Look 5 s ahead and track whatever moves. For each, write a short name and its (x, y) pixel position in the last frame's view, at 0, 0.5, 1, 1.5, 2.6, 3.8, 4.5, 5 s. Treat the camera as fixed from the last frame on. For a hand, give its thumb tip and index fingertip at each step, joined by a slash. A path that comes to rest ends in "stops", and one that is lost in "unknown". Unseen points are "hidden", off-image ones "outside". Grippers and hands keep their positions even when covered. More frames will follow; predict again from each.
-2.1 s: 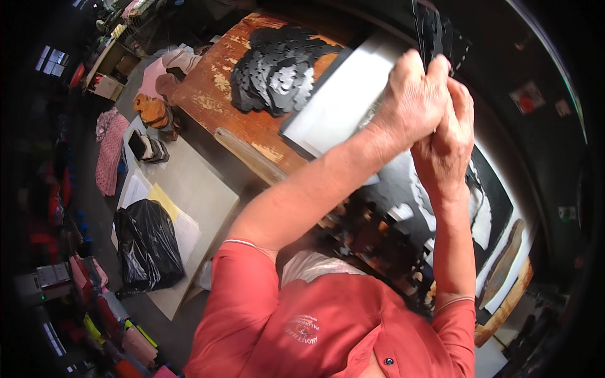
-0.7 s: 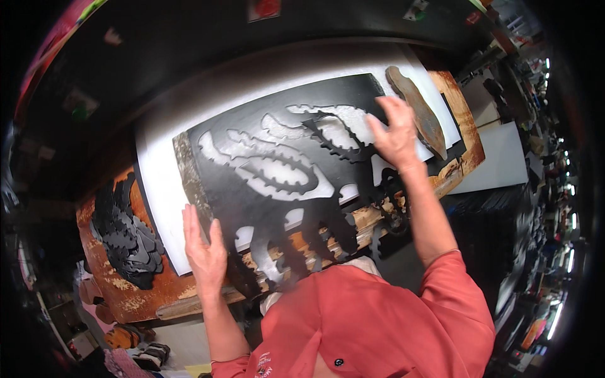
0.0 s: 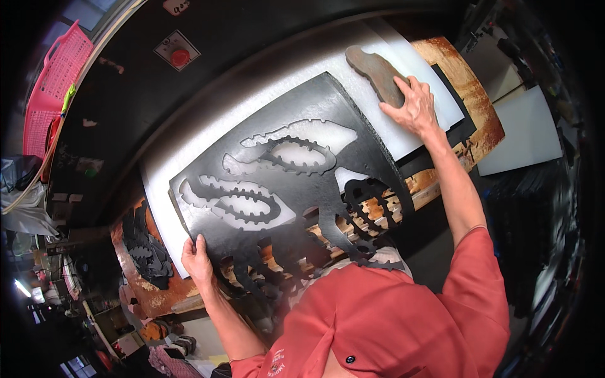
black rubber sheet with cut-out holes: (284, 184) (277, 189) (297, 220) (398, 273) outside (421, 305) stops
brown sole-shaped wooden paddle: (380, 77) (398, 89) (398, 89) (398, 89) (398, 89) hidden hidden hidden
left hand: (198, 235)/(199, 232) (184, 213)/(193, 210) (201, 201)/(211, 195) (321, 242)/(333, 220) (474, 360)/(473, 361) (458, 264)/(451, 261) (550, 250)/(551, 245) (547, 238)/(552, 231)
right hand: (386, 107)/(397, 80) (361, 172)/(373, 152) (387, 247)/(388, 238) (427, 315)/(423, 318) outside (421, 340)/(416, 340) (522, 306)/(520, 306) (530, 301)/(526, 309)

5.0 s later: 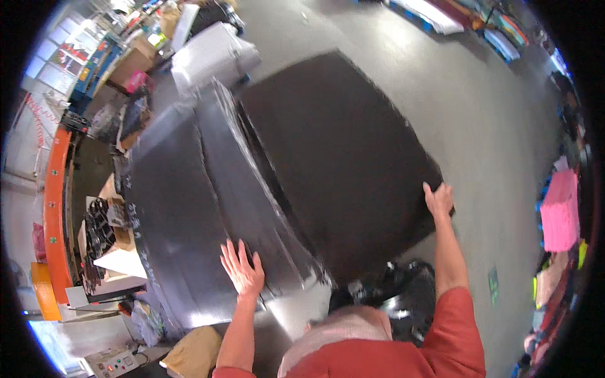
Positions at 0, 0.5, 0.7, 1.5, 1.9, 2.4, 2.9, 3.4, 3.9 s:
large uncut black rubber sheet: (340, 161) (336, 154) (337, 156) (334, 155) (337, 154) (342, 157) (303, 216) (247, 351) (344, 325)
right hand: (426, 185)/(442, 185) (426, 189)/(443, 189) (427, 189)/(442, 187) (431, 192)/(442, 191) (428, 195)/(438, 192) (423, 194)/(430, 197) (431, 207)/(438, 198) (494, 331)/(502, 299) (452, 323)/(450, 320)

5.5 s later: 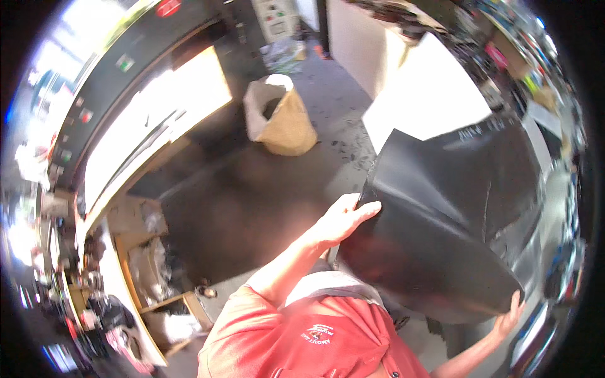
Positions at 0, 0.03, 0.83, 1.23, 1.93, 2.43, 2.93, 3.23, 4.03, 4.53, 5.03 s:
large uncut black rubber sheet: (430, 241) (425, 236) (183, 238) (99, 200) (125, 180) (104, 172) (122, 168) (104, 167) (115, 157) (101, 159) (101, 159)
left hand: (377, 205)/(374, 206) (367, 206)/(367, 206) (109, 245)/(120, 246) (77, 270)/(76, 264) (115, 243)/(116, 240) (93, 213)/(97, 210) (103, 227)/(107, 222) (92, 190)/(94, 188) (103, 162)/(99, 160) (82, 208)/(84, 219) (82, 207)/(86, 210)
right hand: (517, 292)/(516, 283) (518, 288)/(519, 278) (348, 105)/(343, 97) (263, 74)/(251, 61) (191, 189)/(193, 187) (152, 163)/(155, 161) (161, 188)/(167, 186) (136, 150)/(144, 148) (135, 128)/(138, 116) (117, 141)/(119, 134) (86, 201)/(86, 192)

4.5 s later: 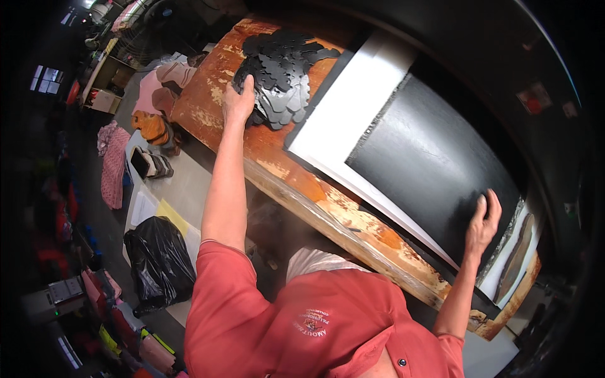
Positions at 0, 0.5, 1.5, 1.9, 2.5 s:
pile of black serrated cut pieces: (279, 77) (273, 77) (269, 84) stops
left hand: (254, 75)/(228, 82) (256, 77)/(256, 84) (261, 88)/(261, 81) (268, 93)/(269, 85) (263, 94)/(267, 88)
right hand: (481, 198)/(488, 190) (282, 83)/(297, 66) (281, 110)/(293, 80) (283, 106)/(270, 58) (285, 86)/(283, 80)

